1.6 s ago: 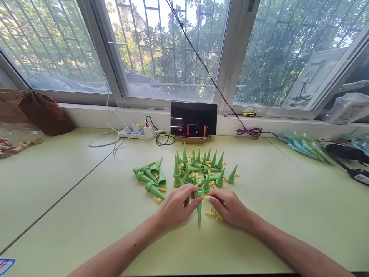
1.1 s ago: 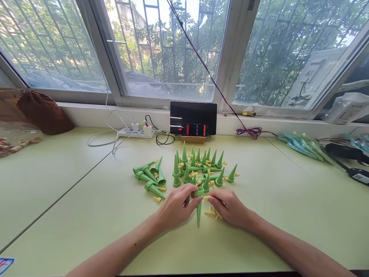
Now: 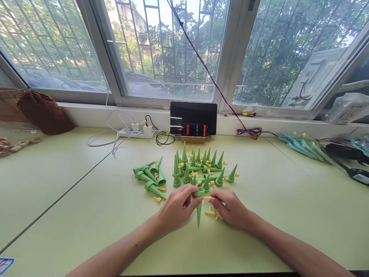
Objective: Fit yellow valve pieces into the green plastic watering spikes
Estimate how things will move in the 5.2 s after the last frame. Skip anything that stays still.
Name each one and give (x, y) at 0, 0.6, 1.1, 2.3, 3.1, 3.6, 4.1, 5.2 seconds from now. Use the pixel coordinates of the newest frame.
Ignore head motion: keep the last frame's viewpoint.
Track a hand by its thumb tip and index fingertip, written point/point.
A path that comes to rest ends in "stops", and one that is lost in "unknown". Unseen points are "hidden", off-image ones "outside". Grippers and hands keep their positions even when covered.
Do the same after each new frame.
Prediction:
left hand: (199, 197)/(198, 197) (203, 199)/(200, 189) (207, 200)/(202, 189) (209, 201)/(200, 194) (210, 202)/(204, 195) (208, 199)/(203, 192) stops

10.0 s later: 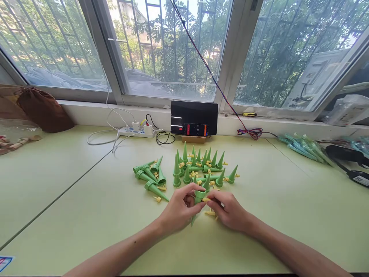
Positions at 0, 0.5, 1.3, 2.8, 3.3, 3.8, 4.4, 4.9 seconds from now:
green plastic watering spike: (197, 204) (198, 204) (197, 204) (198, 203) (198, 203) (198, 203) (203, 195) (206, 192)
yellow valve piece: (206, 200) (206, 200) (206, 200) (206, 199) (206, 199) (206, 199) (211, 190) (213, 189)
left hand: (206, 202)/(205, 194) (206, 202)/(205, 194) (206, 201)/(205, 194) (206, 199)/(206, 192) (205, 200)/(206, 192) (205, 200)/(206, 191) (202, 201)/(202, 180) (203, 209)/(211, 199)
right hand: (209, 200)/(212, 208) (209, 201)/(214, 210) (209, 200)/(215, 210) (207, 199)/(210, 208) (207, 200)/(211, 210) (209, 200)/(217, 209) (214, 190)/(215, 199) (216, 187)/(217, 198)

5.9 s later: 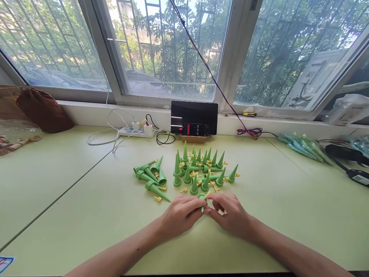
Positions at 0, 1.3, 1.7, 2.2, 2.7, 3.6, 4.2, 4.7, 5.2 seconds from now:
green plastic watering spike: (202, 202) (228, 181) stops
green plastic watering spike: (161, 177) (161, 177) (161, 177) (161, 177) (161, 177) (161, 177) (162, 177) (162, 156) (205, 193)
yellow valve piece: (211, 212) (211, 212) (211, 212) (211, 212) (211, 212) (207, 213) (206, 211) (204, 209) (206, 204)
left hand: (205, 206)/(206, 210) (203, 208)/(206, 213) (203, 209)/(205, 214) (203, 209)/(205, 215) (203, 209)/(204, 215) (169, 172)/(159, 178) (168, 176)/(162, 177) (161, 157)/(158, 159) (197, 204)/(202, 192)
right hand: (208, 206)/(206, 203) (225, 182)/(228, 187) (225, 182)/(228, 185) (226, 178)/(227, 181) (219, 193)/(218, 195) (212, 215)/(216, 220) (210, 211)/(212, 215) (207, 207)/(211, 215) (208, 203)/(207, 209)

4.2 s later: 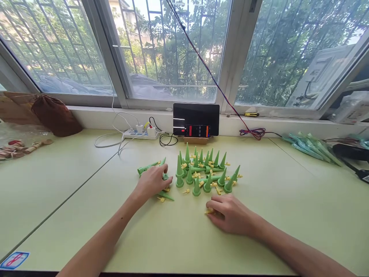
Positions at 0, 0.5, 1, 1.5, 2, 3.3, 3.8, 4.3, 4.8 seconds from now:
green plastic watering spike: (165, 178) (164, 157) (205, 194) (203, 188) (200, 188) (203, 191) (203, 191) (205, 195) (204, 195)
yellow valve piece: (209, 212) (207, 210) (209, 204) (210, 199) (212, 193) (210, 199) (211, 199) stops
left hand: (171, 177)/(166, 177) (164, 158)/(161, 160) (199, 204)/(204, 193) (203, 194)/(207, 192) (205, 195)/(203, 198) (209, 202)/(201, 200) (209, 203)/(202, 199) (209, 210)/(201, 206) (209, 209)/(199, 205)
right hand: (213, 211)/(214, 216) (210, 207)/(214, 215) (210, 204)/(210, 209) (212, 198)/(211, 202) (216, 196)/(215, 199) (214, 199)/(211, 203) (214, 200)/(210, 202) (213, 201)/(210, 204) (212, 201)/(212, 207)

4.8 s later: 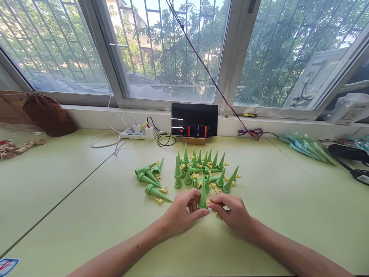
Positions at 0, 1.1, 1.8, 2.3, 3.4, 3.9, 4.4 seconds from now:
left hand: (208, 211)/(198, 207) (206, 212)/(197, 208) (204, 202)/(200, 202) (204, 203)/(195, 209) (204, 204)/(202, 208) (203, 200)/(194, 206) (204, 201)/(203, 207)
right hand: (211, 202)/(211, 209) (209, 202)/(215, 212) (212, 199)/(212, 205) (211, 200)/(211, 206) (210, 201)/(220, 215) (210, 204)/(208, 200) (211, 202)/(208, 202)

